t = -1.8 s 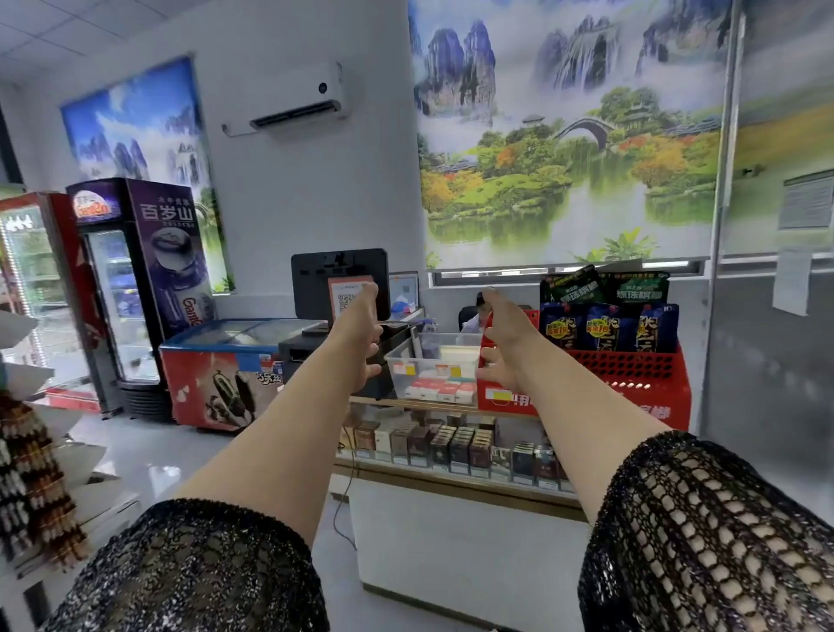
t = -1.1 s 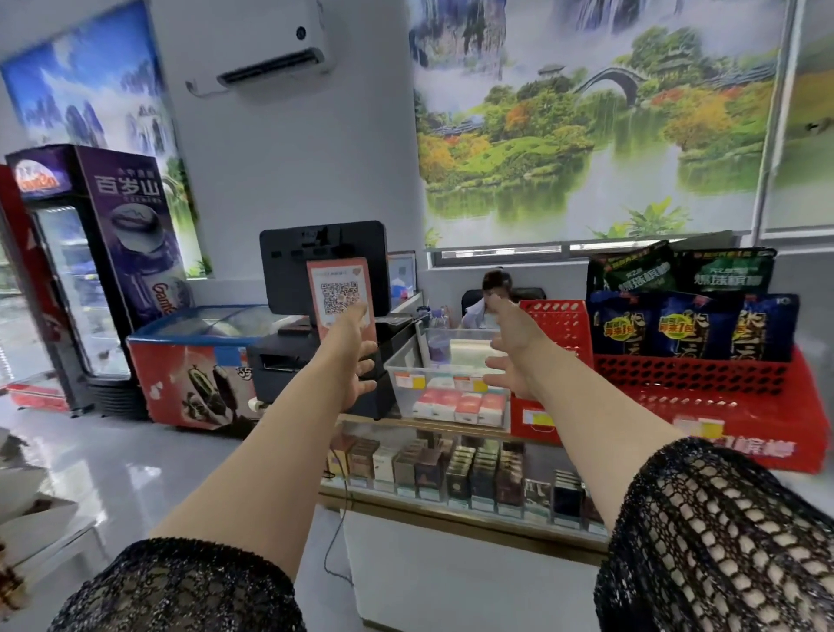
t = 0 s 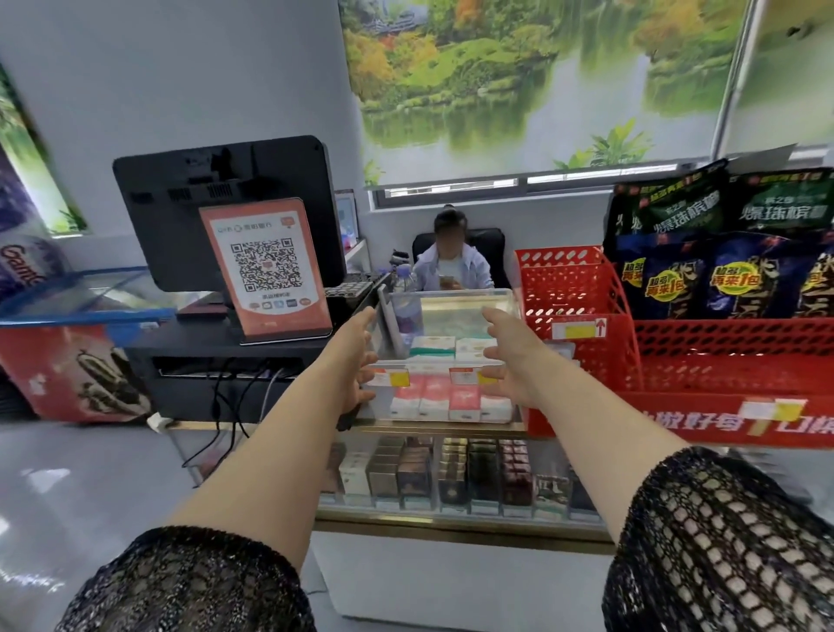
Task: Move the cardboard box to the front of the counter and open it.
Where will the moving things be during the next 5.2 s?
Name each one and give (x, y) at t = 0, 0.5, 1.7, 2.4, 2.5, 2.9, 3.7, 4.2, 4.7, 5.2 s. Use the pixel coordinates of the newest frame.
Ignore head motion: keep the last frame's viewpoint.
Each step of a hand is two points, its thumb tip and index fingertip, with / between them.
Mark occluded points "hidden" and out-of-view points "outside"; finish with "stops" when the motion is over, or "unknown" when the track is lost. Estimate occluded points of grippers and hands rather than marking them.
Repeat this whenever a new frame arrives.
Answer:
left hand: (375, 309)/(375, 336) (381, 308)/(376, 334) outside unknown
right hand: (479, 309)/(484, 326) (490, 313)/(492, 331) outside unknown

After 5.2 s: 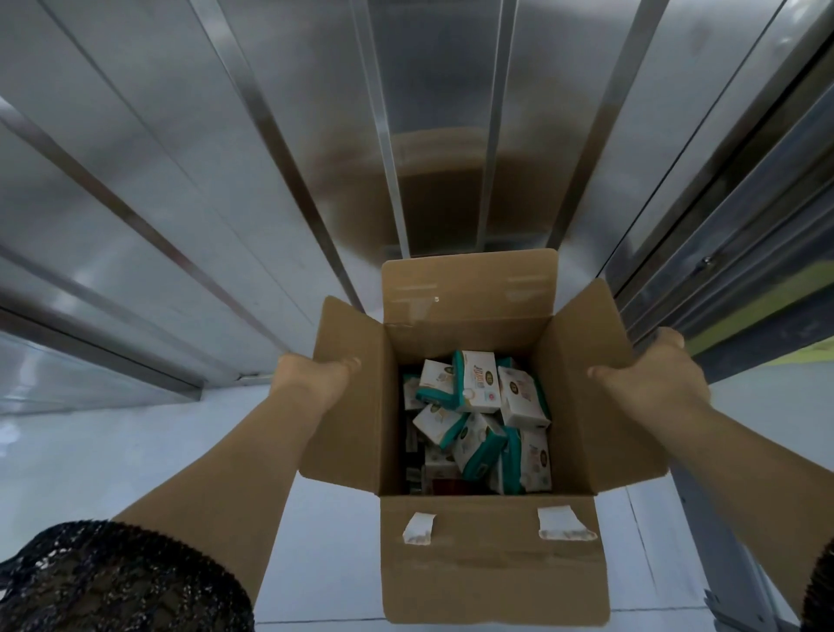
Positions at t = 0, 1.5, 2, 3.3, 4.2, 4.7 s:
open cardboard box: (477, 420) (329, 450) outside hidden hidden hidden
left hand: (354, 355)/(306, 363) outside unknown
right hand: (597, 367)/(656, 334) (438, 297)/(476, 337) unknown

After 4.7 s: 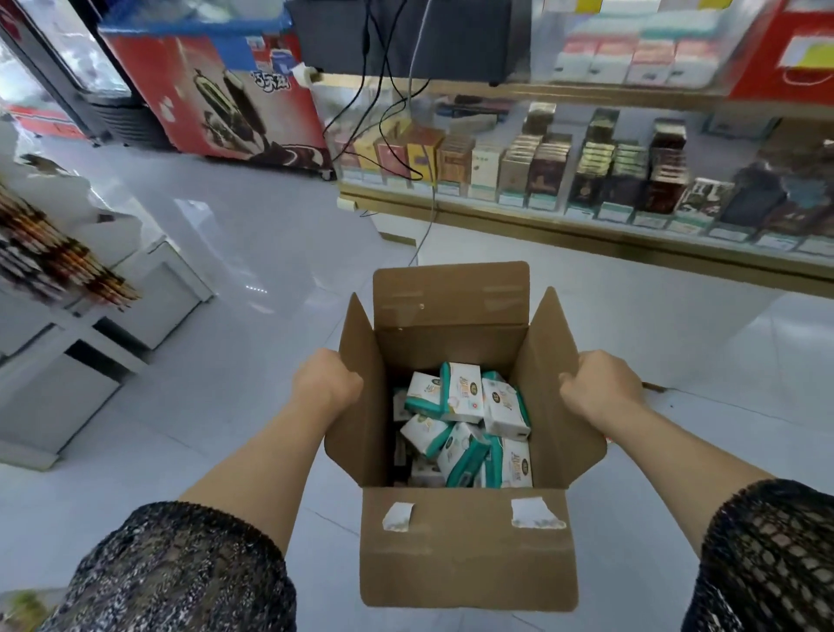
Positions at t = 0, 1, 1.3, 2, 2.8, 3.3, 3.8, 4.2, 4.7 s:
open cardboard box: (460, 420) (449, 365) (446, 352) (445, 339) (467, 348) stops
left hand: (345, 372)/(340, 376) (379, 313)/(372, 320) (386, 303)/(380, 310) (398, 299)/(395, 302) (422, 309)/(419, 313) (426, 308)/(423, 313) (425, 310)/(420, 314) (412, 312)/(404, 276) (457, 291)/(459, 278)
right hand: (572, 375)/(577, 385) (520, 340)/(522, 345) (512, 335)/(512, 339) (494, 332)/(490, 335) (520, 336)/(520, 340) (520, 340)/(521, 343) (528, 341)/(533, 348) (539, 354)/(571, 334) (519, 299)/(525, 289)

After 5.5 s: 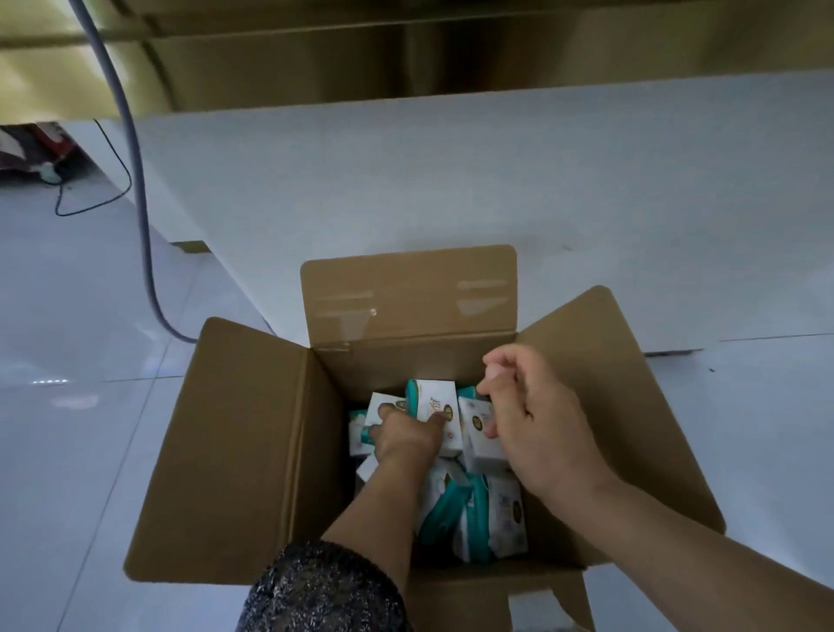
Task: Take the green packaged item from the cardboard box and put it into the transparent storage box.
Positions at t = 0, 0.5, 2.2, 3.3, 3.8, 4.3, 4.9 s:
left hand: (442, 409)/(398, 410) (441, 413)/(416, 419) unknown
right hand: (488, 362)/(476, 366) (470, 340)/(461, 340) unknown

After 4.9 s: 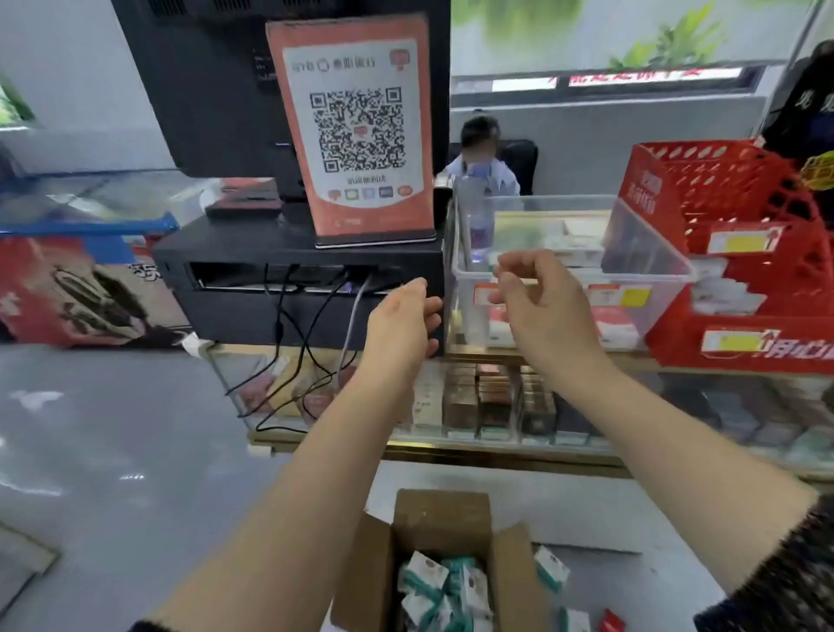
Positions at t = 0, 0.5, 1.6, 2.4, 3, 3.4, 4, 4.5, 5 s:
green and white tissue pack: (476, 589) (476, 589) (473, 584) (432, 522) (509, 254) (516, 181) (543, 192) (513, 234) (515, 247)
left hand: (418, 281)/(433, 286) (415, 487)/(422, 485) (473, 584)/(465, 584) (408, 503)/(407, 497) (444, 249)/(431, 237) (499, 201)/(487, 190) (505, 100)/(503, 108) (495, 118)/(498, 125) (494, 129)/(498, 130)
right hand: (499, 269)/(493, 258) (462, 480)/(457, 480) (473, 547)/(467, 544) (444, 472)/(426, 467) (491, 306)/(451, 174) (510, 250)/(486, 147) (534, 232)/(529, 189) (509, 255)/(504, 226) (514, 264)/(502, 239)

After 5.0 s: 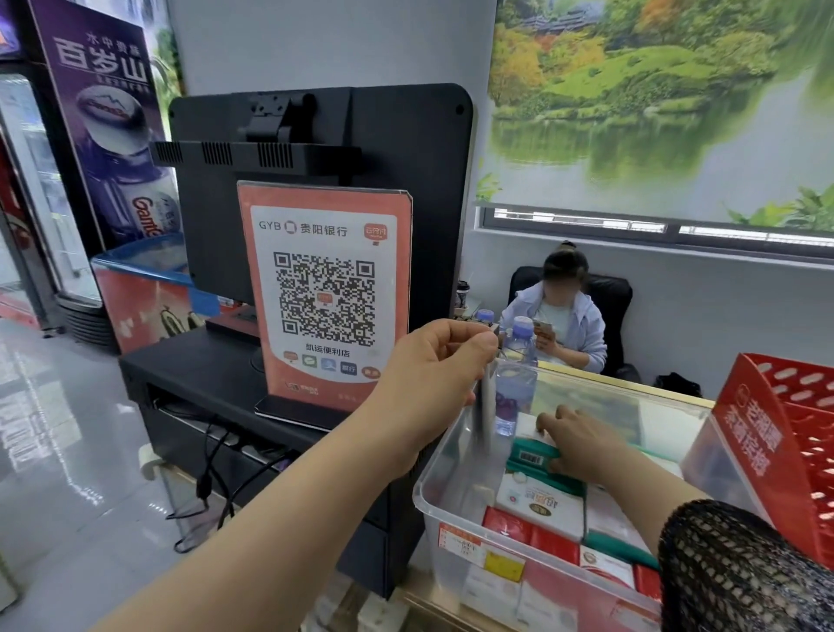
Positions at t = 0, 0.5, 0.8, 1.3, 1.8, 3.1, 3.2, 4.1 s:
green and white tissue pack: (655, 469) (620, 470) (620, 473) (620, 470) (638, 487) hidden hidden hidden
left hand: (492, 329)/(499, 331) (490, 333)/(498, 332) (494, 340)/(502, 337) (504, 351)/(513, 344) (507, 337)/(507, 337) outside outside outside
right hand: (542, 463)/(535, 421) (633, 486)/(605, 439) (629, 475)/(596, 435) (637, 481)/(595, 432) (611, 356)/(607, 363) outside outside outside

